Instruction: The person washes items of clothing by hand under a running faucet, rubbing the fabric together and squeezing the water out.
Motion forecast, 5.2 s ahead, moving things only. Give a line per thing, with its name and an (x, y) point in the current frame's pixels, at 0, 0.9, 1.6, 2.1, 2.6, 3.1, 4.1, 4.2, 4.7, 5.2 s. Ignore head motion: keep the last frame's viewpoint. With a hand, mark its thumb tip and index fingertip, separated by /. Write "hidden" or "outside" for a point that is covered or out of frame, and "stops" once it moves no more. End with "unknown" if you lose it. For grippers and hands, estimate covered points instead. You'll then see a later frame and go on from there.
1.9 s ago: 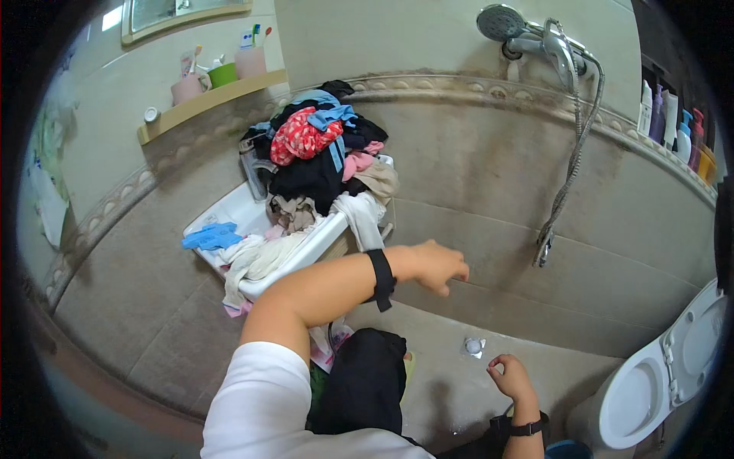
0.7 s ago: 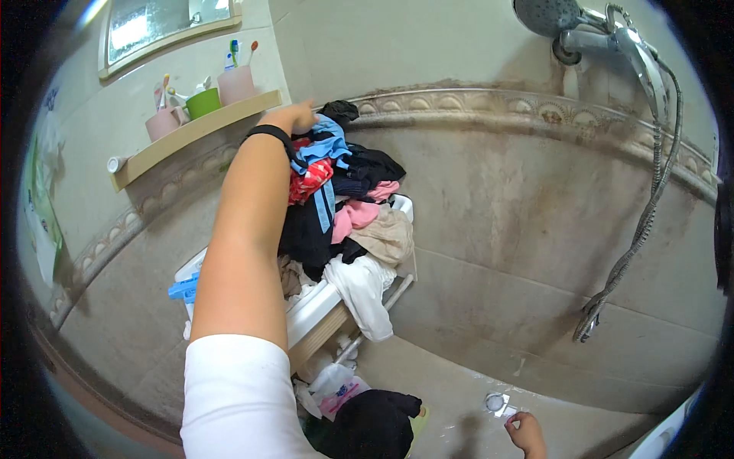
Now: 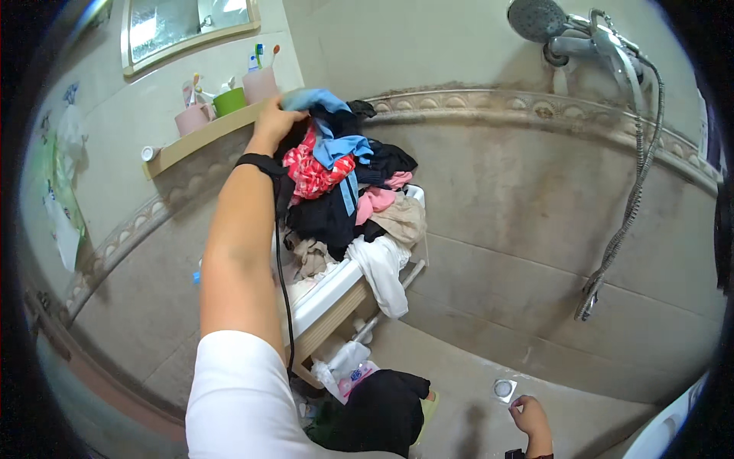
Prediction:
bunch of blue and black socks: (329, 122) (590, 359) (558, 358) (563, 357) (563, 357) (558, 353) (577, 360) (584, 351) (574, 354) (567, 361)
chrome faucet handle: (587, 305) (587, 305) (597, 298) (602, 293) stops
left hand: (309, 113)/(299, 100) (526, 219)/(524, 190) (557, 327)/(568, 331) (560, 326)/(570, 325) (562, 327)/(571, 327) (554, 325)/(565, 325) (581, 350)/(567, 357) (580, 345)/(565, 350) (568, 334)/(573, 334) (573, 329)/(577, 332)
right hand: (512, 407)/(516, 405) (545, 400)/(550, 395) (598, 298)/(603, 293) (611, 298)/(612, 288) (608, 311)/(612, 301) (582, 332)/(578, 330) (619, 317)/(617, 316) (618, 317)/(615, 317) (608, 323)/(609, 322) (575, 352)/(578, 348)

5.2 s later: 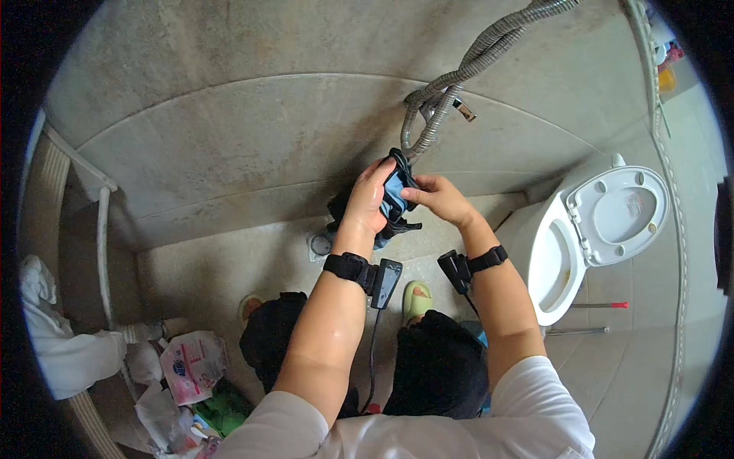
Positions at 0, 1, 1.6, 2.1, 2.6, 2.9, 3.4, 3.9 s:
bunch of blue and black socks: (393, 195) (370, 223) (397, 201) (397, 194) (357, 225) (407, 205) (373, 226) (396, 202)
left hand: (389, 156)/(397, 156) (402, 165)/(414, 167) (384, 154)/(392, 163) (367, 154)/(389, 156) (386, 167)/(403, 172) (392, 153)/(413, 162) (402, 155)/(416, 161) (395, 159)/(400, 167)
right hand: (407, 185)/(404, 174) (394, 153)/(402, 159) (395, 183)/(404, 186) (403, 165)/(406, 153) (386, 171)/(396, 180) (404, 160)/(401, 161) (403, 157)/(411, 160) (410, 149)/(414, 151)

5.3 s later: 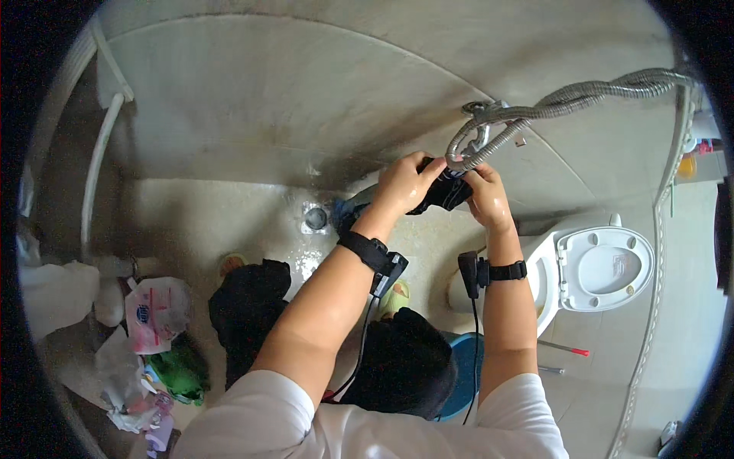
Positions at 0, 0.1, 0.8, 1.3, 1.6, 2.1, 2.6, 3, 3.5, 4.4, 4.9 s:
bunch of blue and black socks: (439, 189) (437, 188) (367, 216) (365, 216) (368, 223) (364, 218) (357, 220) (366, 220) (424, 194) (348, 217) (417, 208)
left hand: (443, 156)/(430, 163) (430, 147)/(426, 156) (408, 156)/(422, 160) (407, 158)/(422, 169) (419, 164)/(432, 169) (405, 157)/(420, 167) (396, 153)/(416, 161) (414, 149)/(428, 159) (406, 162)/(410, 180) (390, 155)/(399, 162) (409, 168)/(417, 176)
right hand: (459, 165)/(450, 158) (462, 161)/(451, 157) (408, 157)/(419, 162) (395, 171)/(404, 166) (428, 153)/(430, 162) (396, 170)/(403, 172) (400, 176)/(404, 166) (423, 158)/(426, 153) (444, 152)/(442, 143) (401, 181)/(400, 169) (423, 152)/(425, 169)

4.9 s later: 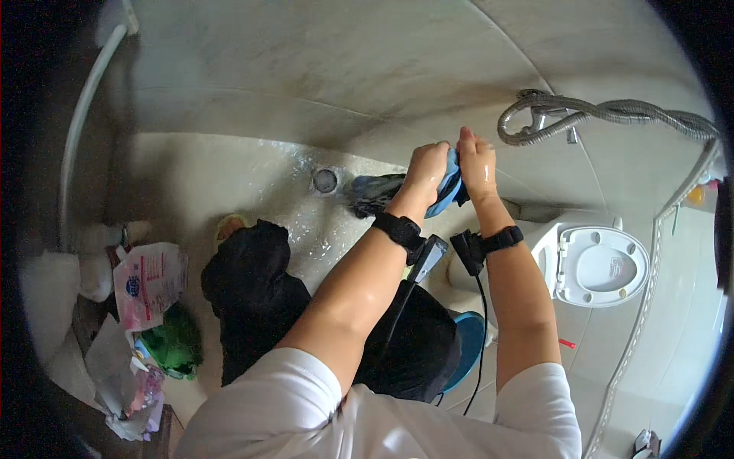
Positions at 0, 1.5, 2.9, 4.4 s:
bunch of blue and black socks: (447, 184) (407, 188) (438, 195) (436, 200)
left hand: (444, 141)/(451, 151) (463, 151)/(460, 156) (434, 136)/(443, 143) (433, 130)/(444, 140)
right hand: (463, 127)/(460, 145) (465, 139)/(459, 142) (437, 128)/(441, 134) (433, 133)/(439, 141)

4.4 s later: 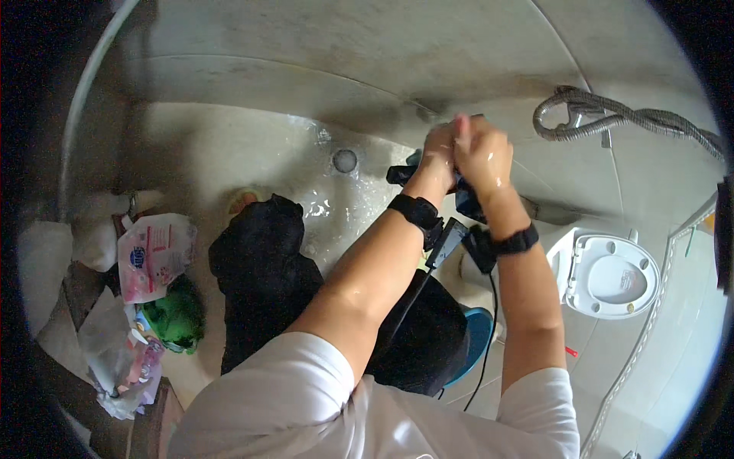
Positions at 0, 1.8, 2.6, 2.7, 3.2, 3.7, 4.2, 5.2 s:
bunch of blue and black socks: (459, 189) (495, 155) (482, 168) (476, 166) (429, 168) (424, 175) (478, 166) (464, 170)
left hand: (461, 117)/(472, 128) (490, 128)/(496, 133) (482, 127)/(487, 137) (473, 121)/(481, 132) (487, 130)/(491, 139) (476, 129)/(484, 138) (486, 113)/(497, 124) (456, 110)/(467, 128)
right hand: (462, 120)/(467, 129) (531, 140)/(525, 133) (504, 125)/(502, 128) (497, 127)/(497, 127) (500, 114)/(497, 124) (482, 117)/(488, 132) (488, 151)/(499, 128) (493, 153)/(499, 138)

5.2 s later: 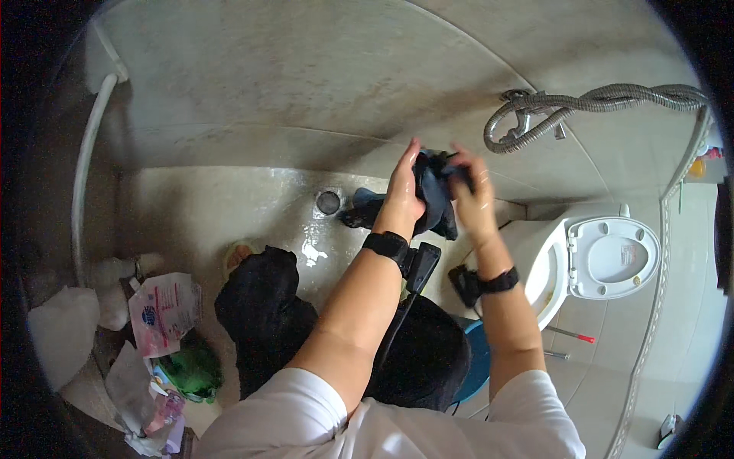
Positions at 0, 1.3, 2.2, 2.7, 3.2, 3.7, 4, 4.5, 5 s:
bunch of blue and black socks: (431, 192) (438, 190) (426, 179) (447, 196) (436, 200) (388, 206) (445, 196) (423, 196) (440, 194)
left hand: (413, 136)/(427, 151) (427, 139)/(437, 152) (410, 140)/(430, 159) (444, 166)/(445, 164) (434, 152)/(439, 161) (449, 146)/(427, 153) (445, 134)/(440, 151) (400, 137)/(425, 151) (434, 164)/(435, 170)
right hand: (455, 169)/(458, 154) (458, 173)/(454, 160) (420, 203)/(416, 180) (454, 158)/(457, 154) (431, 156)/(438, 157) (442, 191)/(430, 175) (450, 192)/(447, 178) (433, 192)/(427, 165) (442, 148)/(445, 153)

